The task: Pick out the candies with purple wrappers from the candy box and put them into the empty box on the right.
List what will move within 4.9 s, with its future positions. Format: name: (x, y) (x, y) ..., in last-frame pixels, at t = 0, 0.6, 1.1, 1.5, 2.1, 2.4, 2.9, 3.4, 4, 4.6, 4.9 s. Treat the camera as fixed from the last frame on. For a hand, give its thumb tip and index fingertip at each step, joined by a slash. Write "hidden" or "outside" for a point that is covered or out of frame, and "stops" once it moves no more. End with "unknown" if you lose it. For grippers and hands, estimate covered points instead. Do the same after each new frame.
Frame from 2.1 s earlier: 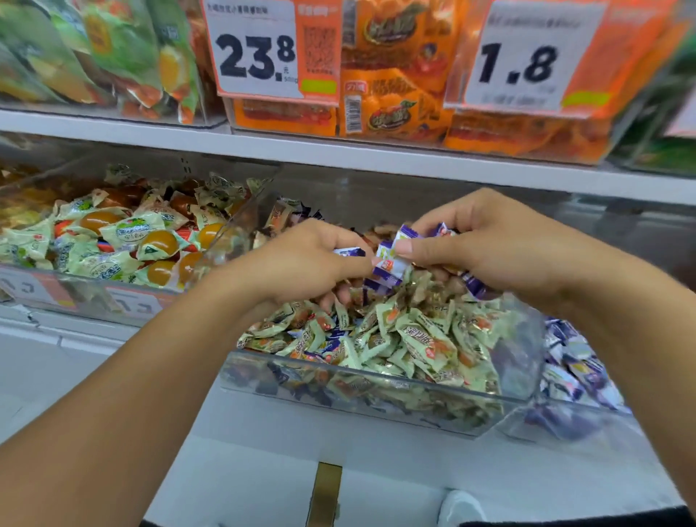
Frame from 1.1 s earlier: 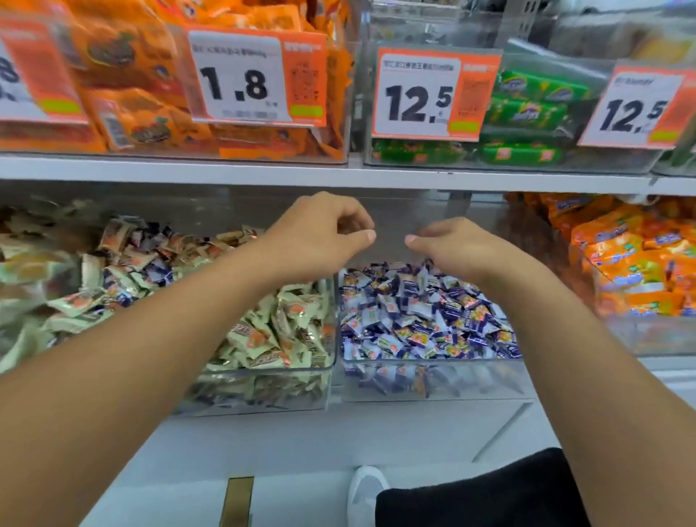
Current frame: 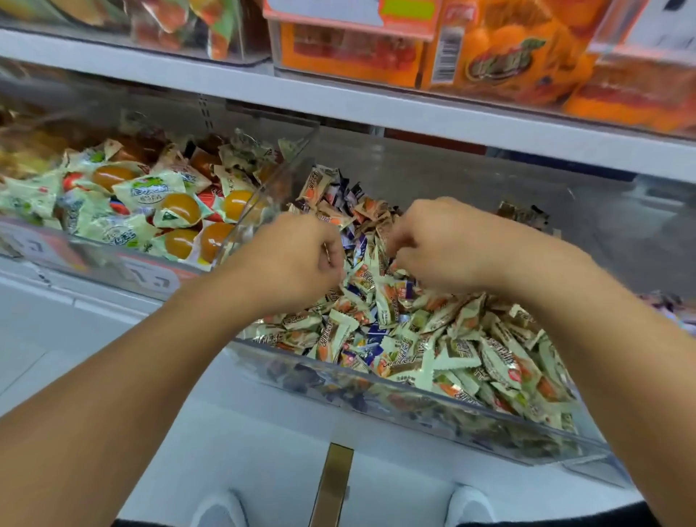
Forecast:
bunch of purple-wrapped candies: hidden hidden hidden hidden hidden hidden (390, 260) (409, 266) (407, 240) (401, 259) (398, 268)
bunch of purple-wrapped candies: hidden hidden hidden hidden hidden hidden (328, 252) hidden hidden (313, 277) (328, 247)
left hand: (344, 270)/(342, 273) (338, 243)/(338, 262) (289, 264)/(295, 240) (288, 253)/(291, 219) (367, 295)/(350, 237) (326, 324)/(341, 260) (333, 258)/(361, 247) (381, 342)/(354, 330) (367, 321)/(347, 292) (349, 313)/(325, 292) (348, 246)/(347, 252)
right hand: (402, 255)/(401, 268) (350, 190)/(322, 173) (291, 194)/(291, 219) (303, 181)/(314, 238) (412, 225)/(364, 235) (392, 313)/(374, 280) (393, 265)/(403, 266) (367, 294)/(391, 299) (389, 225)/(383, 237) (368, 304)/(406, 279) (394, 247)/(413, 264)

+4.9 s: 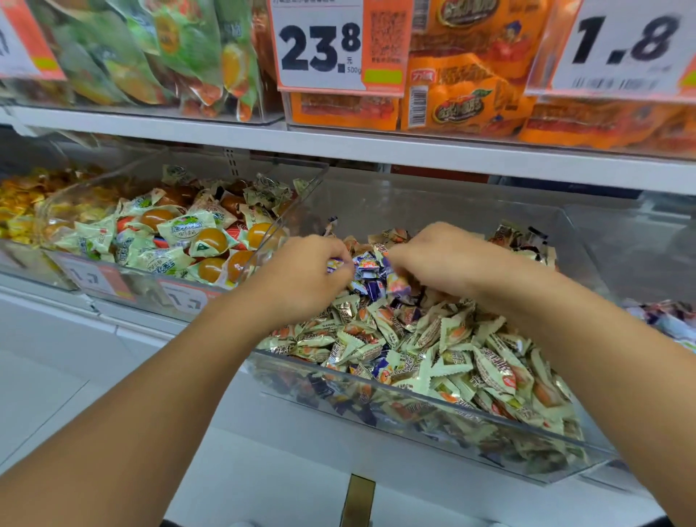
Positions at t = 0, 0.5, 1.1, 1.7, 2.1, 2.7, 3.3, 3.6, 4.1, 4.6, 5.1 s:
bunch of purple-wrapped candies: (398, 280) (427, 254) (427, 260) outside hidden hidden hidden hidden hidden hidden hidden
bunch of purple-wrapped candies: (336, 266) (331, 259) (381, 263) outside hidden hidden hidden hidden hidden hidden hidden
bunch of purple-wrapped candies: hidden hidden hidden hidden hidden hidden (375, 278) (399, 249) hidden hidden hidden
bunch of purple-wrapped candies: hidden hidden hidden hidden hidden (357, 275) (344, 261) (337, 236) (351, 270) (355, 258) (354, 261)
left hand: (353, 264)/(353, 271) (348, 262)/(331, 274) (389, 263)/(397, 263) outside outside (362, 294)/(378, 258) (350, 267)/(340, 264) (345, 238)/(340, 248) (362, 284)/(350, 269) (356, 258)/(352, 255) (364, 217)/(329, 251)
right hand: (393, 262)/(410, 276) (376, 227)/(404, 254) (428, 255)/(431, 273) outside outside (423, 251)/(390, 257) (379, 277)/(383, 273) (403, 241)/(394, 247) (393, 333)/(419, 298) (381, 245)/(391, 268) (373, 259)/(396, 265)

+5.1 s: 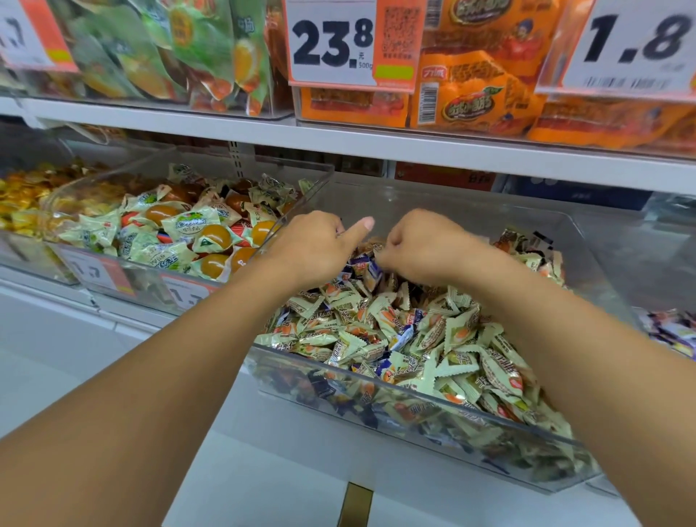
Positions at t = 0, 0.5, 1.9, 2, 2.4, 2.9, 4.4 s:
bunch of purple-wrapped candies: hidden (415, 267) outside hidden hidden hidden hidden
left hand: (369, 216)/(333, 250) (370, 273)/(360, 267) outside outside (639, 311)/(622, 291) (350, 322)/(342, 323) (245, 335)/(268, 312)
right hand: (377, 259)/(400, 266) (400, 250)/(404, 254) outside outside (672, 393)/(626, 352) (400, 310)/(406, 331) (298, 349)/(258, 347)

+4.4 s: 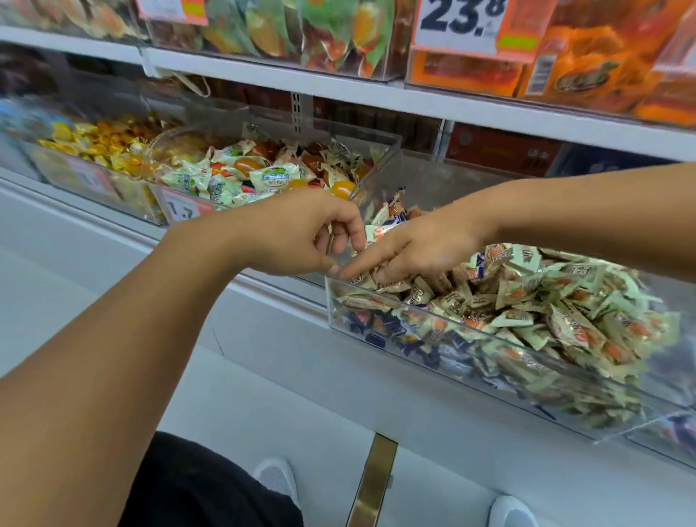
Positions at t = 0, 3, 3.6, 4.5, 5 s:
left hand: (338, 273)/(363, 254) (382, 269)/(394, 278) (426, 283)/(405, 249) (399, 254)/(398, 241) (415, 268)/(395, 250)
right hand: (381, 290)/(341, 287) (474, 169)/(418, 264) (459, 237)/(438, 212) (429, 269)/(452, 265) (416, 269)/(440, 270)

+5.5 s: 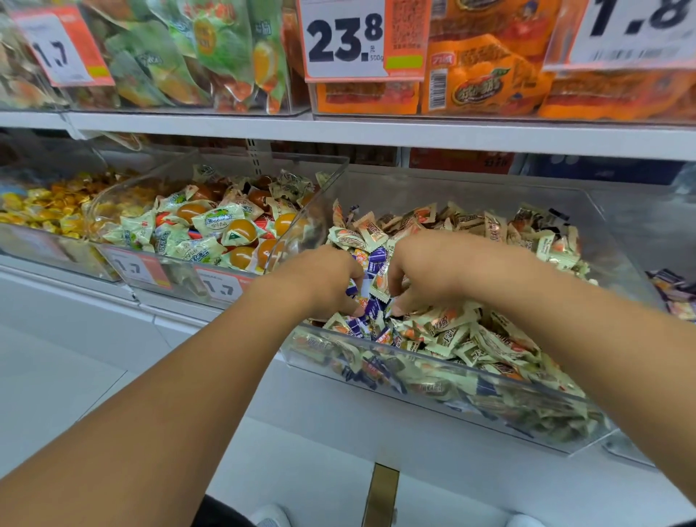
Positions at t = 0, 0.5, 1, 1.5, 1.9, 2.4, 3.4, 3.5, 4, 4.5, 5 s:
bunch of purple-wrapped candies: hidden (413, 218) (393, 232) (378, 242) (379, 252) (383, 217) (365, 233) (369, 244) (363, 258) (484, 214) outside
bunch of purple-wrapped candies: (352, 289) (327, 220) (351, 256) (357, 267) (346, 249) (339, 252) (346, 271) (345, 273) (322, 238) (380, 253) outside
left hand: (364, 310)/(356, 293) (337, 230)/(340, 227) (370, 272)/(351, 249) (365, 277)/(352, 271) (355, 253)/(322, 262) (341, 271)/(331, 267) (353, 291)/(348, 286) (349, 289)/(340, 290) (336, 247)/(313, 251) (408, 235)/(397, 239) outside
right hand: (390, 309)/(404, 299) (394, 208)/(393, 221) (392, 233)/(399, 229) (371, 251)/(395, 258) (388, 249)/(383, 243) (371, 228)/(396, 240) (349, 253)/(359, 253) (353, 262)/(364, 256) (365, 272)/(369, 252) (434, 242)/(446, 261) outside

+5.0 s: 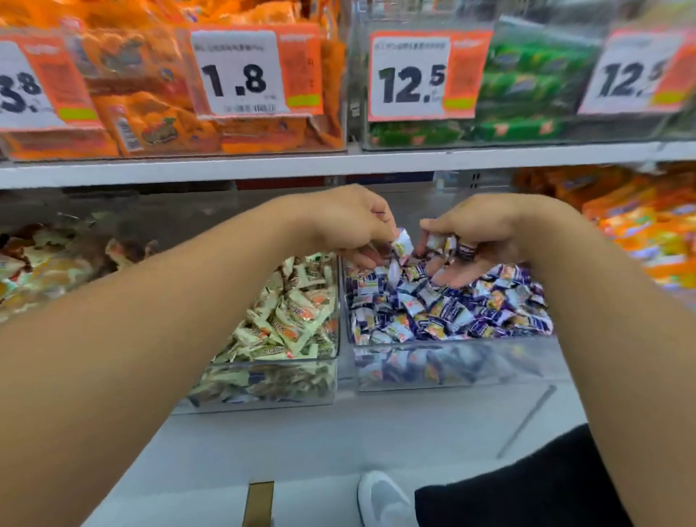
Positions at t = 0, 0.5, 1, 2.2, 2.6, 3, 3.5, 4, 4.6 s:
handful of mixed green and purple candies: hidden hidden hidden (161, 341) (138, 314) (145, 266) (160, 258) hidden hidden
purple-wrapped candy: hidden hidden hidden hidden hidden hidden hidden (142, 343) (154, 315)
left hand: (394, 234)/(391, 242) (369, 233)/(367, 226) (128, 291)/(111, 315) (140, 292)/(160, 319) (117, 274)/(145, 290) (121, 229)/(149, 245) (135, 276)/(142, 228) (95, 324)/(106, 331) (147, 355)/(147, 333)
right hand: (419, 226)/(424, 253) (380, 229)/(381, 239) (140, 281)/(155, 306) unknown

